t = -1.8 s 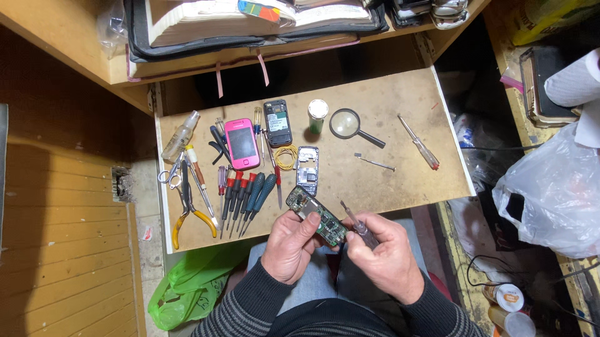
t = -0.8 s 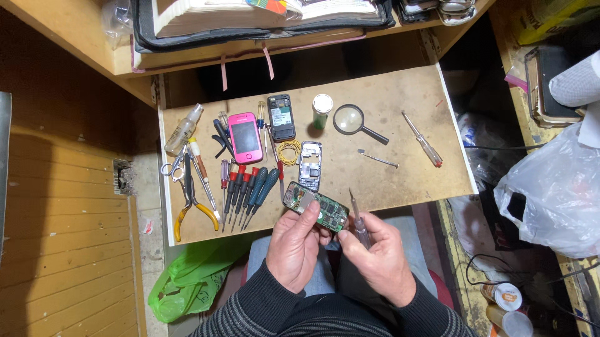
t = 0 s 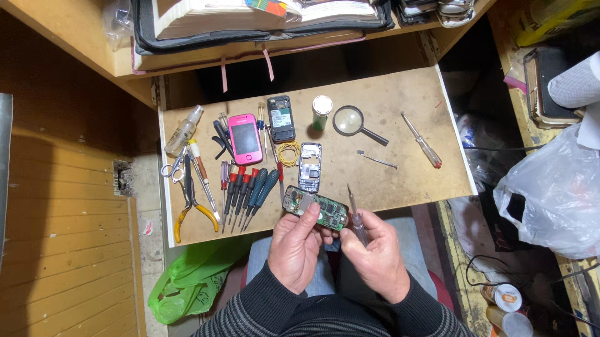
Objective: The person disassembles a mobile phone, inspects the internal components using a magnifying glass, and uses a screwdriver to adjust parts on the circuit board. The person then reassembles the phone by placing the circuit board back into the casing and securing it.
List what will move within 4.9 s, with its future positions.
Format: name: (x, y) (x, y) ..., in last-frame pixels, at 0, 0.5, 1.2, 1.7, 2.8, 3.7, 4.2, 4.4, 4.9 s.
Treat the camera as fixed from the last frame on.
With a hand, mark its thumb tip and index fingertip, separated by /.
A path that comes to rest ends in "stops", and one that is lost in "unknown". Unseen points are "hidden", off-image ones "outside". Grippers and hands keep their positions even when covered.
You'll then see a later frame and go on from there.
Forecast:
green phone circuit board with screen: (317, 208) (323, 213) (326, 230) (330, 233) (335, 234) (336, 238) (336, 240) (337, 240) (339, 236)
clear-handled screwdriver with red cap: (357, 219) (363, 217) (354, 224) (361, 214) (359, 213) (372, 222) (369, 208) (376, 208) (379, 222)
left hand: (315, 205)/(327, 214) (307, 203)/(304, 187) (346, 244)/(331, 219) (349, 249)/(333, 219) (350, 251)/(340, 211) (353, 254)/(346, 219) (355, 257)/(348, 217) (354, 256)/(347, 220) (357, 250)/(347, 217)
right hand: (343, 231)/(337, 226) (352, 230)/(349, 230) (351, 242)/(354, 246) (351, 225)/(344, 228) (355, 226)/(357, 235) (354, 229)/(352, 222) (353, 221)/(352, 223) (360, 220)/(353, 219) (359, 231)/(355, 223)

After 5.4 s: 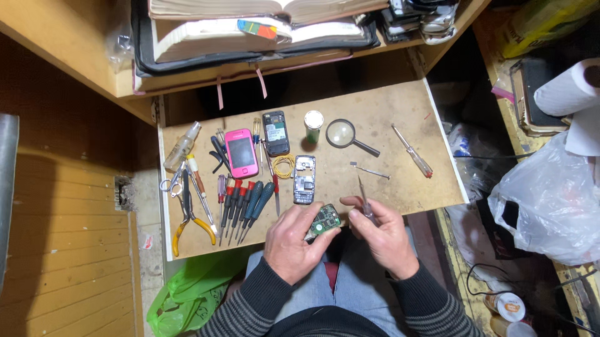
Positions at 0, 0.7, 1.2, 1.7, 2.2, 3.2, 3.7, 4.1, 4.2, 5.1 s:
green phone circuit board with screen: (323, 222) (329, 215) (328, 214) (335, 219) (338, 220) (333, 221) (331, 227) (329, 230) (329, 230) (313, 218)
clear-handled screwdriver with red cap: (367, 206) (360, 225) (343, 238) (360, 214) (368, 201) (370, 201) (361, 207) (359, 206) (358, 207) (349, 240)
left hand: (337, 229)/(322, 206) (335, 221)/(324, 196) (330, 226)/(324, 196) (337, 225)/(331, 202) (338, 226)/(332, 203) (339, 228)/(328, 203) (346, 236)/(332, 207) (344, 239)/(336, 211) (343, 239)/(337, 212) (312, 201)/(309, 203)
right hand: (352, 213)/(342, 202) (347, 224)/(341, 211) (343, 232)/(334, 217) (344, 218)/(350, 214) (351, 210)/(350, 212) (359, 209)/(357, 224) (351, 222)/(348, 223) (350, 219)/(352, 228) (350, 218)/(352, 228) (349, 249)/(347, 233)

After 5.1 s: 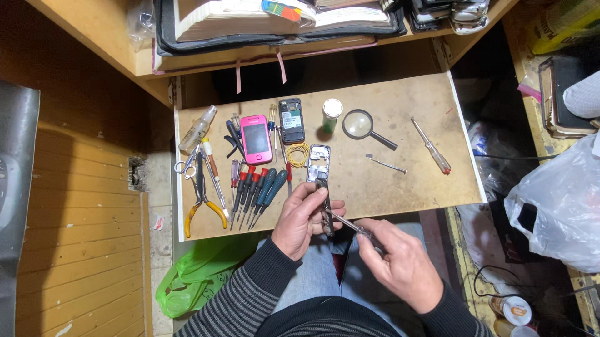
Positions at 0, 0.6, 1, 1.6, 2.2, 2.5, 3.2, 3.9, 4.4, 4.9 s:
green phone circuit board with screen: (324, 208) (323, 208) (322, 209) (323, 202) (324, 202) (321, 206) (319, 201) (315, 198) (320, 210) (320, 201)
black phone front casing with keypad: (326, 208) (324, 208) (324, 209) (325, 204) (327, 204) (323, 205) (321, 202) (319, 196) (323, 201) (321, 193)
clear-handled screwdriver with red cap: (361, 231) (355, 223) (353, 223) (354, 222) (360, 224) (363, 223) (349, 224) (345, 222) (361, 224) (358, 182)
left hand: (325, 190)/(322, 193) (322, 188)/(317, 193) (323, 190)/(317, 193) (332, 197)/(321, 195) (333, 201)/(324, 199) (319, 189)/(317, 190) (323, 192)/(314, 195) (324, 194)/(309, 197) (320, 196)/(320, 192) (319, 183)/(317, 177)
right hand: (360, 240)/(359, 224) (356, 234)/(355, 217) (355, 235)/(354, 216) (359, 235)/(359, 218) (361, 233)/(357, 225) (369, 237)/(365, 218) (360, 246)/(358, 218) (353, 239)/(359, 233) (357, 228)/(361, 235) (370, 198)/(365, 183)

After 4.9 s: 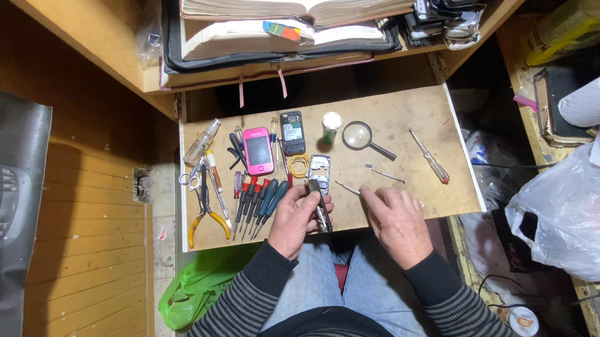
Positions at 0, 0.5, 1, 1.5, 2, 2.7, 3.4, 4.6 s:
green phone circuit board with screen: (320, 211) (317, 206) (314, 205) (308, 203) (308, 213) (320, 219) (316, 258) hidden
black phone front casing with keypad: (321, 203) (327, 199) (333, 197) (342, 191) (350, 184) (352, 182) (339, 195) (337, 213)
clear-handled screwdriver with red cap: (356, 192) (376, 197) stops
left hand: (318, 193)/(316, 187) (315, 193)/(323, 191) (303, 190)/(318, 181) (295, 195)/(307, 174) (289, 209)/(307, 186) (322, 233)/(318, 199) (326, 222)/(338, 211) (309, 215)/(312, 201)
right hand: (369, 208)/(364, 193) (340, 213)/(331, 210) (348, 206)/(339, 211) (353, 204)/(346, 205) (359, 197)/(348, 198) (362, 194)/(351, 195) (349, 206)/(335, 206) (350, 223)/(349, 201)

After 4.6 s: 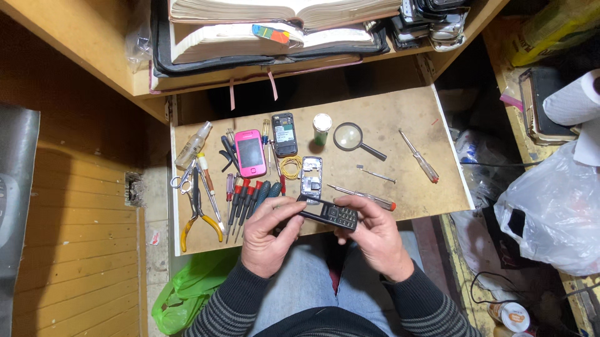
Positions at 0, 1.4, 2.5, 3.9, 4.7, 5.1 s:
green phone circuit board with screen: hidden (324, 228) (334, 213) (353, 204) (343, 207) (336, 202)
black phone front casing with keypad: (328, 213) (356, 206) (360, 195) (350, 188) stops
left hand: (300, 215)/(303, 201) (324, 215)/(321, 188) (311, 195)/(330, 174) (328, 212)/(333, 200) (342, 215)/(341, 209) (339, 216)/(337, 206)
right hand: (341, 222)/(340, 201) (368, 216)/(365, 206) (366, 207)/(369, 191) (372, 216)/(357, 213) (352, 228)/(345, 219) (345, 234)/(337, 218)

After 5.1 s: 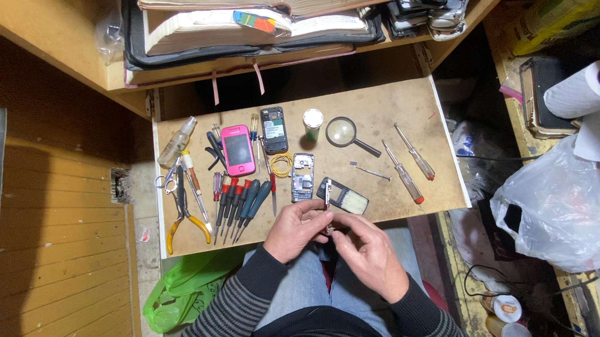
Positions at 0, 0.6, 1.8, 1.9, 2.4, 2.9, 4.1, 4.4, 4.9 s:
thin metal precision screwdriver: (372, 172) (372, 172) (372, 170) (372, 174) (355, 186) (338, 184) (338, 186) (339, 184) (344, 186)
left hand: (331, 216)/(329, 204) (316, 211)/(331, 202) (318, 208)/(330, 200) (318, 207)/(329, 203) (320, 209)/(326, 201) (324, 208)/(326, 203) (324, 210)/(327, 202) (323, 210)/(328, 202) (316, 207)/(323, 204)
right hand: (337, 235)/(329, 218) (348, 209)/(356, 184) (379, 181)/(383, 171) (379, 183)/(384, 178) (369, 192)/(354, 184) (348, 193)/(342, 184) (350, 191)/(344, 185) (351, 190)/(346, 183) (353, 191)/(351, 185)

